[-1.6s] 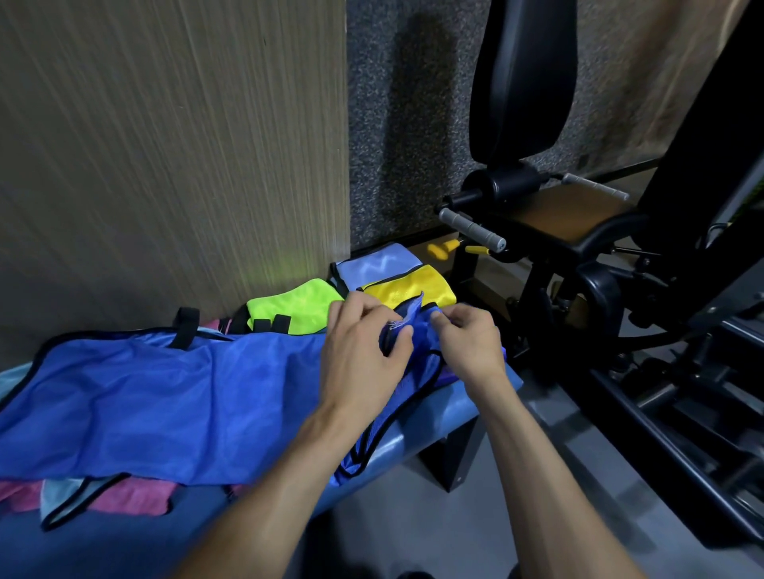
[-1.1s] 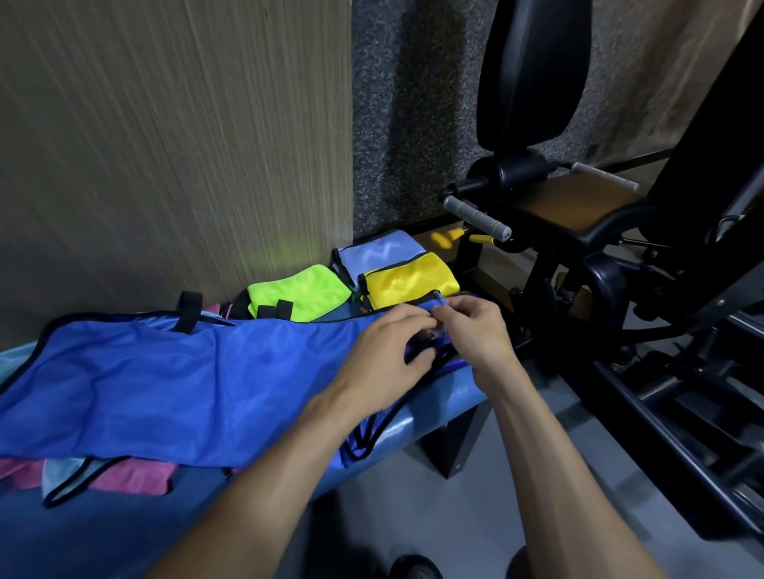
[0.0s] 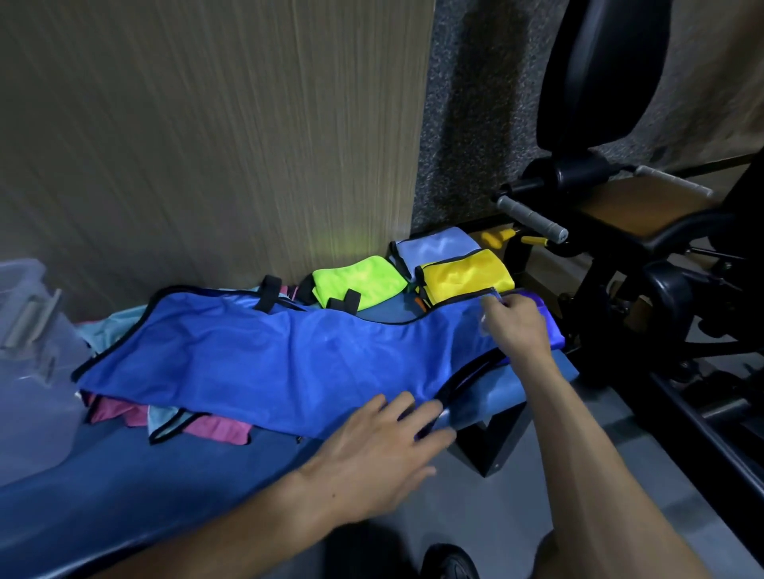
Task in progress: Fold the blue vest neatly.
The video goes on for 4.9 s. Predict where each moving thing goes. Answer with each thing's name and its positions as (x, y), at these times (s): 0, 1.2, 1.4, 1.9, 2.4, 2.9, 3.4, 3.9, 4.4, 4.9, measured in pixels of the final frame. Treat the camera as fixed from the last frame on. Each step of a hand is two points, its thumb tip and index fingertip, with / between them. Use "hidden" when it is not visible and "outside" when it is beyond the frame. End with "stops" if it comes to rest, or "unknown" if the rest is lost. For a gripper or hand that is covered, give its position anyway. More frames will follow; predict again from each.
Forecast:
royal blue vest with black trim: (298, 362) (307, 367) (304, 364) (315, 368) (311, 372) (313, 366) (328, 364) (302, 371) (253, 359) (259, 361)
left hand: (424, 471)/(440, 433) (277, 313)/(261, 317) (260, 269)/(250, 278) (305, 338)/(308, 327) (197, 304)/(193, 298) (281, 329)/(283, 301) (375, 405)/(381, 352) (345, 360)/(355, 345) (170, 282)/(194, 287) (207, 300)/(185, 320)
right hand: (485, 299)/(484, 322) (483, 289)/(483, 311) (484, 288)/(483, 309) (491, 290)/(488, 309) (485, 287)/(487, 306) (492, 290)/(491, 311) (523, 272)/(513, 283) (429, 250)/(425, 266) (216, 258)/(215, 273) (273, 300)/(265, 304)

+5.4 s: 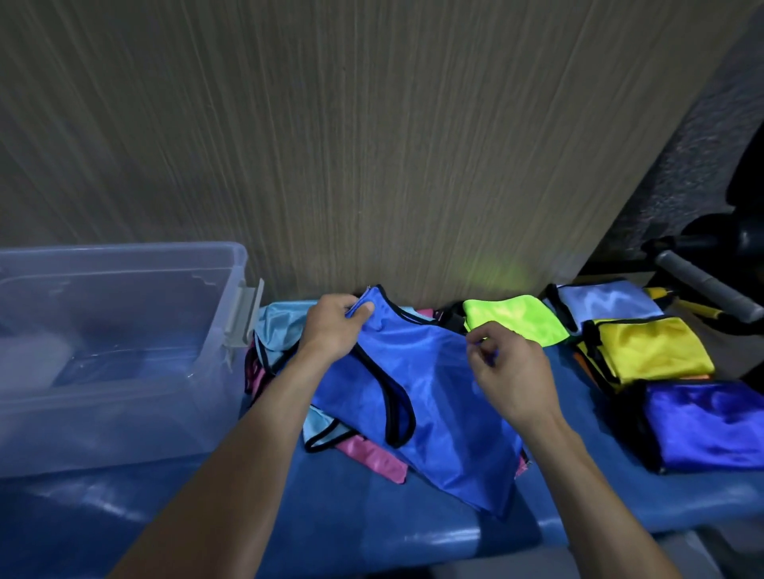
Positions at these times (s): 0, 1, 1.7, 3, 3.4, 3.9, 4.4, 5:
royal blue vest with black trim: (427, 394) (421, 392) (418, 390) (422, 388) (417, 386) (412, 386) (402, 384) (433, 394)
left hand: (368, 303)/(351, 327) (355, 290)/(351, 310) (367, 284)/(359, 301) (426, 383)/(395, 386) (392, 410)/(384, 389) (394, 414)/(384, 387) (415, 438)/(424, 390) (456, 459)/(453, 395)
right hand: (474, 349)/(469, 347) (459, 342)/(465, 341) (440, 329)/(450, 334) (463, 341)/(474, 349) (472, 340)/(483, 331) (497, 371)/(508, 401) (487, 364)/(524, 391) (516, 348)/(524, 362)

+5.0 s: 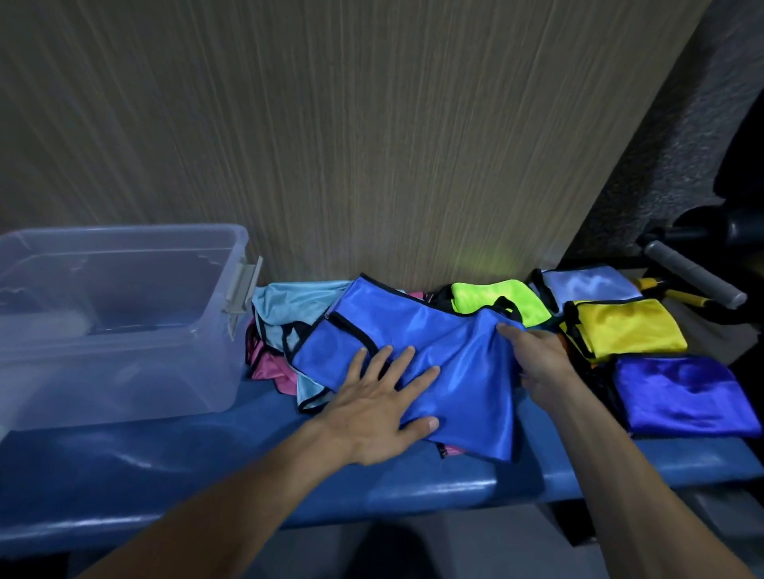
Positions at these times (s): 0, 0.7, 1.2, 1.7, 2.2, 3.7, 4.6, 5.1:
royal blue vest with black trim: (418, 364) (453, 378) (448, 378) (443, 374) (392, 365) (398, 338) (396, 396) (374, 385)
left hand: (435, 419)/(435, 363) (489, 392)/(481, 339) (491, 390)/(480, 338) (453, 333)/(462, 329) (392, 326)/(394, 329) (380, 394)/(389, 370) (341, 270)/(362, 267) (338, 314)/(334, 322)
right hand: (497, 324)/(505, 338) (534, 338)/(539, 363) (526, 343)/(532, 369) (497, 309)/(510, 335) (395, 332)/(394, 319) (413, 401)/(401, 373) (480, 280)/(484, 268) (411, 368)/(415, 320)

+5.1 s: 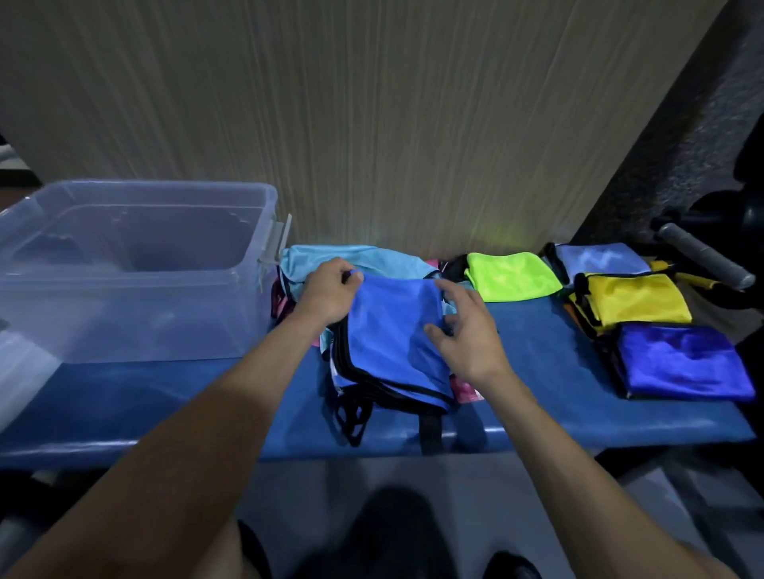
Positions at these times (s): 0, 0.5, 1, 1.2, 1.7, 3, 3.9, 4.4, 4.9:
left hand: (360, 273)/(356, 281) (410, 396)/(409, 386) (408, 413)/(418, 396) (408, 415)/(412, 402) (358, 351)/(374, 353) (364, 446)/(366, 417) (345, 390)/(356, 388) (356, 414)/(366, 399) (350, 432)/(346, 423)
right hand: (428, 325)/(433, 281) (431, 477)/(421, 428) (443, 402)/(435, 408) (432, 368)/(439, 382) (428, 377)/(424, 375) (393, 416)/(400, 374) (387, 409)/(404, 380) (389, 411)/(403, 379) (386, 420)/(385, 365)

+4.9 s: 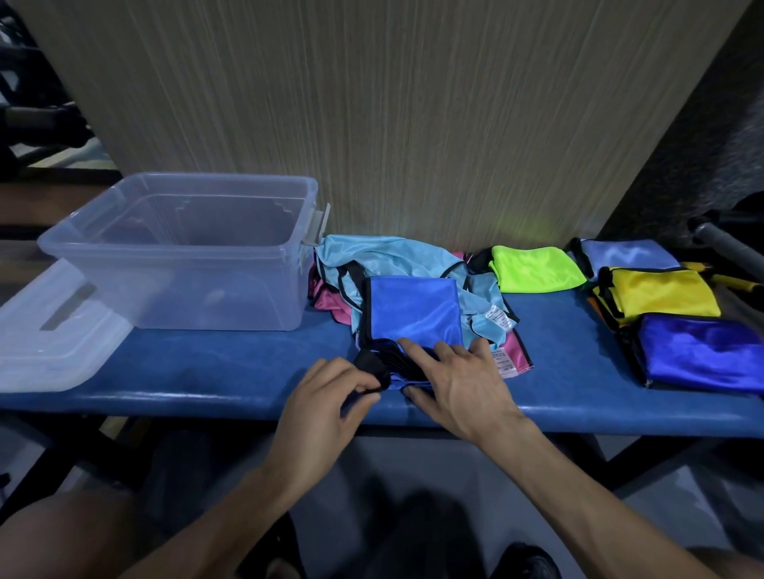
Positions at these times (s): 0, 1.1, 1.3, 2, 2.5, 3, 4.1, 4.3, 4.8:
royal blue vest with black trim: (409, 326) (411, 327) (411, 326) (406, 323) (401, 341) (409, 357) (410, 357) stops
left hand: (377, 392)/(374, 385) (380, 355)/(393, 342) (375, 353)/(383, 346) (374, 376)/(377, 349) (364, 344)/(346, 373) (363, 330)/(349, 368) (423, 336)/(417, 327) (428, 337)/(420, 331) (417, 339)/(419, 332)
right hand: (409, 390)/(410, 340) (414, 397)/(396, 361) (418, 414)/(406, 358) (446, 382)/(426, 348) (443, 373)/(435, 346) (442, 345)/(435, 333) (434, 347)/(442, 338) (431, 348)/(435, 337) (440, 345)/(452, 339)

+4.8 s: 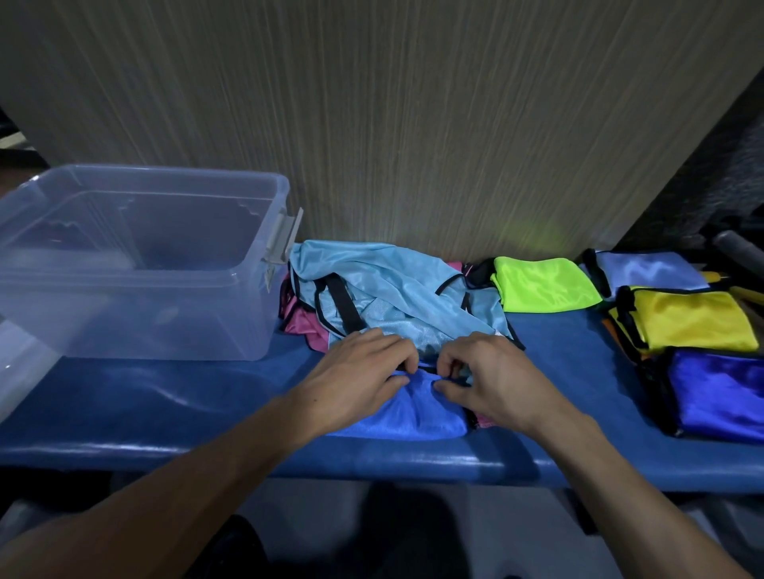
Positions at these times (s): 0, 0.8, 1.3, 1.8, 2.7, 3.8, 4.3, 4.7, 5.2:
royal blue vest with black trim: (402, 405) (393, 395) (381, 390) (382, 384) (399, 383) (481, 349) (531, 299) (555, 278) (552, 266)
left hand: (406, 378)/(408, 370) (380, 367)/(372, 360) (352, 351)/(354, 353) (355, 339)/(347, 354) (379, 384)/(389, 344) (443, 326)/(431, 344) (511, 264)/(510, 273) (529, 259)/(523, 269) (538, 275)/(536, 259)
right hand: (434, 386)/(448, 380) (448, 364)/(445, 371) (447, 361)/(446, 364) (447, 363)/(442, 364) (432, 350)/(451, 387) (510, 279)/(524, 293) (578, 281)/(584, 279) (582, 299)/(586, 272) (544, 274)/(551, 249)

